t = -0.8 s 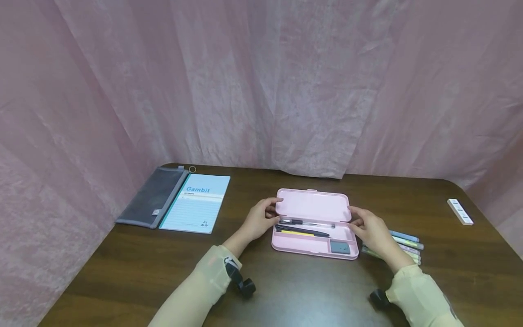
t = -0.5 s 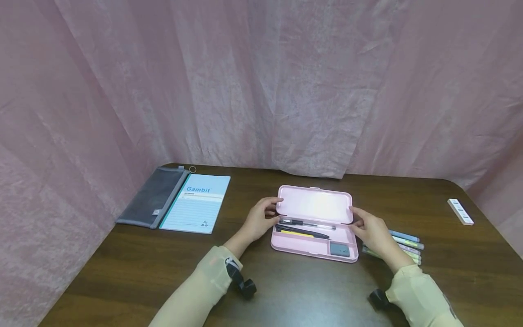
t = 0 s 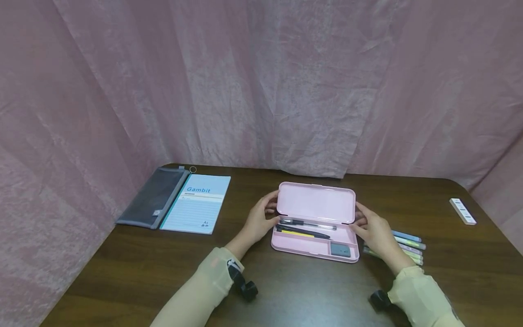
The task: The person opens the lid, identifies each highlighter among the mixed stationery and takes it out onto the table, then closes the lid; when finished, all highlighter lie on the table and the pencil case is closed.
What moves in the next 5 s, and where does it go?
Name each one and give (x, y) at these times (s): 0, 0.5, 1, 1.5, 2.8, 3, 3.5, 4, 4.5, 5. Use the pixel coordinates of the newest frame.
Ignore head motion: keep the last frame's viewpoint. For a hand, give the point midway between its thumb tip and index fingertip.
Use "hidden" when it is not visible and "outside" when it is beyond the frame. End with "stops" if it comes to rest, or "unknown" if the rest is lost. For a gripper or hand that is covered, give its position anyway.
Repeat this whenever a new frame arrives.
pink pencil case: (315, 226) (315, 227) (315, 227) (316, 229) (315, 234) (316, 235) stops
left hand: (277, 203) (274, 205) (275, 210) (276, 213) (279, 216) (280, 218) (285, 227) (290, 231) stops
right hand: (350, 214) (348, 216) (349, 218) (349, 216) (339, 205) (339, 208) (340, 218) (337, 229) (333, 235) (332, 237)

